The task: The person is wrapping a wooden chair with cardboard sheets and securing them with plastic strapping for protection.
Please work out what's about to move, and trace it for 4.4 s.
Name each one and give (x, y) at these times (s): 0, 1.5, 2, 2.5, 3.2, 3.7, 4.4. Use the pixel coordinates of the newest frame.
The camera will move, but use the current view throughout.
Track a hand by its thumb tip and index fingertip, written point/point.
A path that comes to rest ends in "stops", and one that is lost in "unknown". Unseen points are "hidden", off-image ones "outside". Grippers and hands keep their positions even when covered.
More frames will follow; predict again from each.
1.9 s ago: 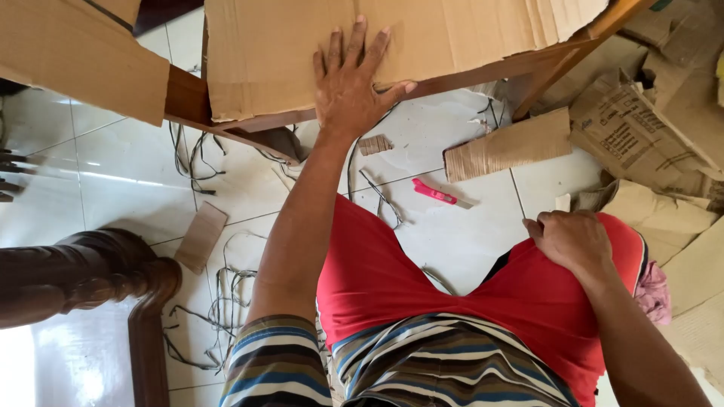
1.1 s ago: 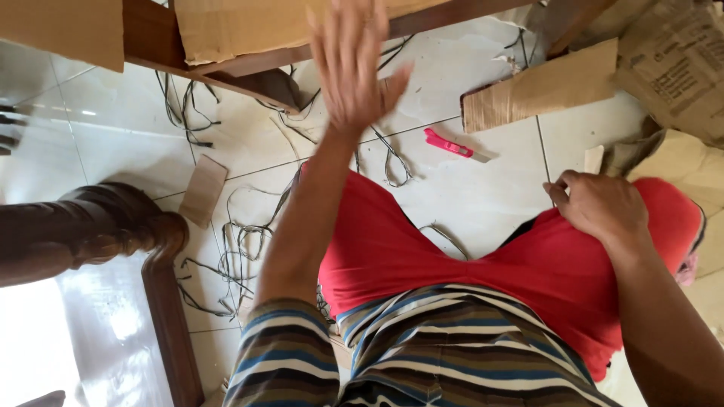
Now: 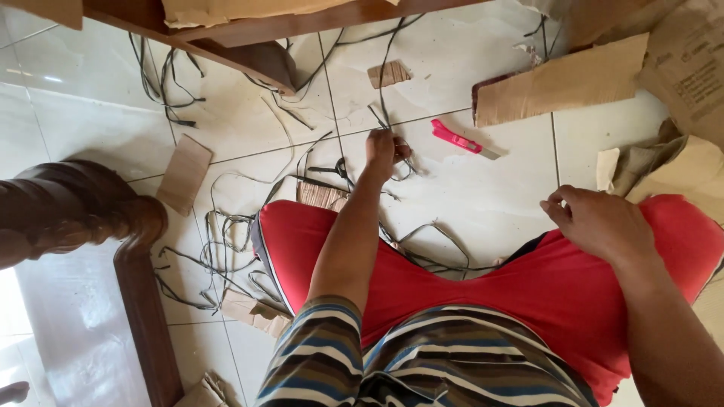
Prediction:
dark plastic strap: (381, 90) (517, 119) (542, 123) (564, 110) (534, 123) (501, 126) (517, 112)
left hand: (393, 140)/(395, 138) (378, 100)/(387, 108) (486, 153)/(481, 162) (447, 140)/(455, 136) (291, 152)/(298, 146) (285, 123)/(274, 121) (278, 87)/(268, 57)
right hand: (546, 202)/(556, 206) (694, 125)/(688, 121) (489, 160)/(483, 144) (545, 127)/(531, 136) (509, 147)/(501, 152) (504, 166)/(500, 173) (520, 192)/(523, 200)

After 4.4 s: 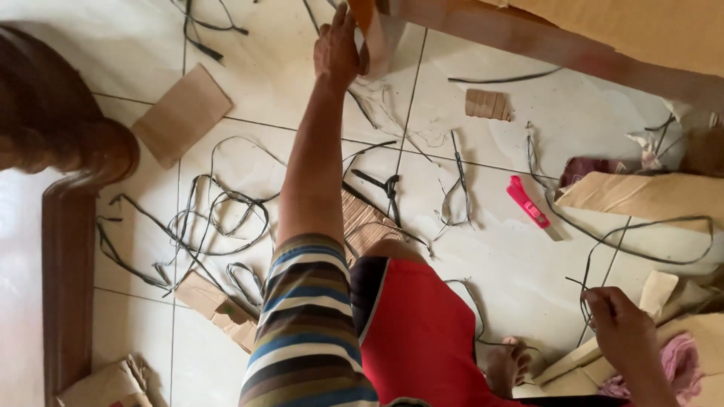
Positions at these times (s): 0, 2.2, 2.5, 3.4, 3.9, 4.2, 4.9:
dark plastic strap: (639, 225) hidden (626, 264) (703, 318) outside outside outside
dark plastic strap: (195, 34) (546, 115) (586, 184) (624, 180) (605, 205) (600, 179) (583, 193)
left hand: (351, 60)/(356, 18) (418, 38)/(406, 70) (559, 133)/(549, 109) (650, 195)/(620, 213) (711, 286)/(689, 292) (647, 225)/(641, 222) (668, 238)/(664, 230)

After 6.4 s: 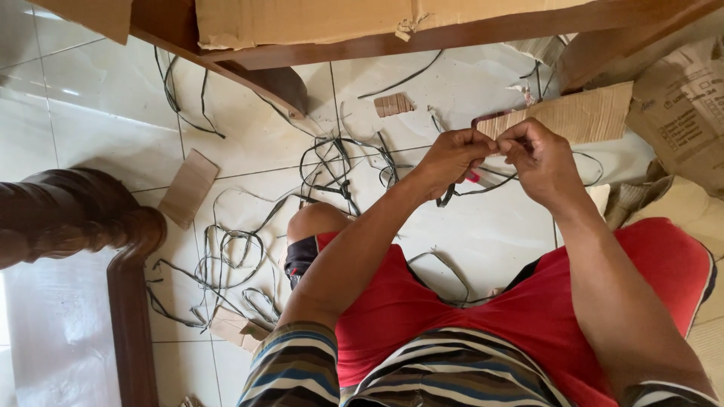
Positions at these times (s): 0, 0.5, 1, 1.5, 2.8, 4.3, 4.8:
dark plastic strap: (588, 158) (589, 158) (509, 177) (578, 158) (587, 161) (581, 164) (579, 161)
dark plastic strap: (464, 190) (465, 186) (499, 126) (488, 140) (498, 140) (500, 132) (493, 132)
left hand: (495, 147)/(494, 147) (494, 143)/(492, 140) (493, 128)/(489, 130) (493, 134)/(492, 140) (502, 144)/(494, 141) (498, 133)/(503, 135) (483, 128)/(493, 137)
right hand: (504, 143)/(501, 138) (517, 130)/(512, 145) (550, 119)/(535, 135) (493, 143)/(494, 152) (513, 132)/(504, 134) stops

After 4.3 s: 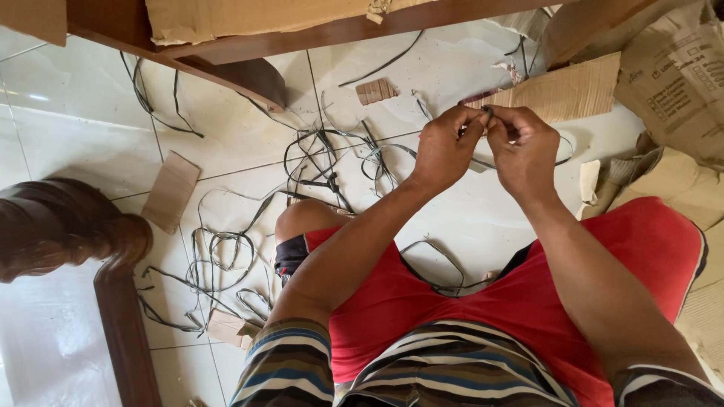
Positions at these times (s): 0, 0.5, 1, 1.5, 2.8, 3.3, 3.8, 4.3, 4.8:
dark plastic strap: (568, 145) (566, 142) (567, 142) (568, 142) (570, 143) (569, 142) (570, 143) (492, 168) (494, 168)
left hand: (482, 117)/(487, 119) (467, 112)/(477, 121) (474, 115)/(474, 123) (470, 108)/(471, 119) (475, 115)/(478, 118) (477, 113)/(480, 120) (476, 112)/(481, 117) (478, 117)/(483, 119) (487, 127)/(486, 127)
right hand: (495, 120)/(489, 111) (495, 120)/(485, 113) (488, 121)/(482, 119) (489, 120)/(482, 119) (494, 118)/(488, 115) (504, 114)/(496, 114) (489, 118)/(488, 100) (495, 115)/(497, 118) (508, 110)/(508, 116)

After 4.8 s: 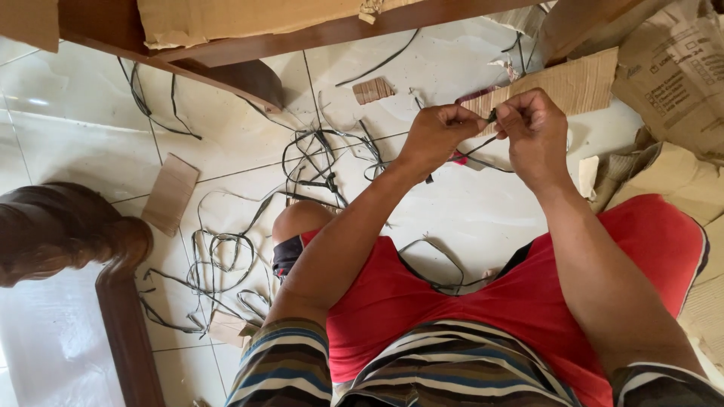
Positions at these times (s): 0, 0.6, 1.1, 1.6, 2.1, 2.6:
dark plastic strap: (491, 166) (485, 164) (505, 171) (520, 180) (553, 199) (575, 159)
dark plastic strap: (486, 119) (474, 127) (493, 111) (468, 78) (512, 95) (546, 94)
left hand: (483, 125)/(482, 124) (477, 130)/(478, 133) (469, 114)/(474, 117) (424, 87)/(420, 100) (414, 120)/(412, 129) (500, 159)/(509, 178)
right hand: (504, 108)/(504, 113) (480, 123)/(477, 128) (516, 112)/(510, 111) (586, 84)/(573, 108) (703, 59)/(660, 75) (685, 39)/(631, 58)

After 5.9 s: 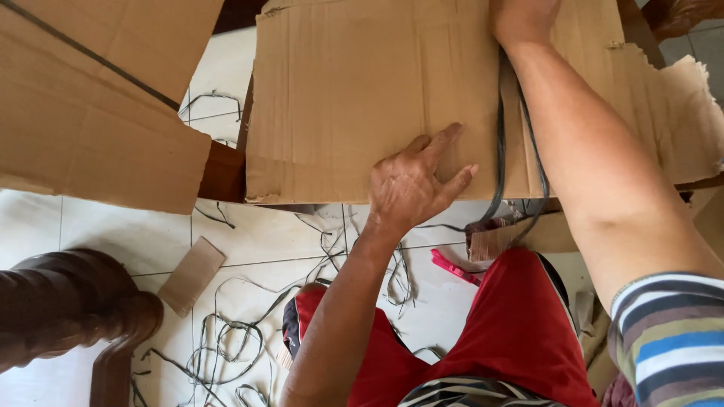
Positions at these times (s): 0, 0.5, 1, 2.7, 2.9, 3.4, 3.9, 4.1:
dark plastic strap: hidden (509, 70) (519, 127) (546, 150) (546, 150) (555, 200) (589, 201) (624, 122)
dark plastic strap: hidden (496, 130) (490, 128) (486, 155) stops

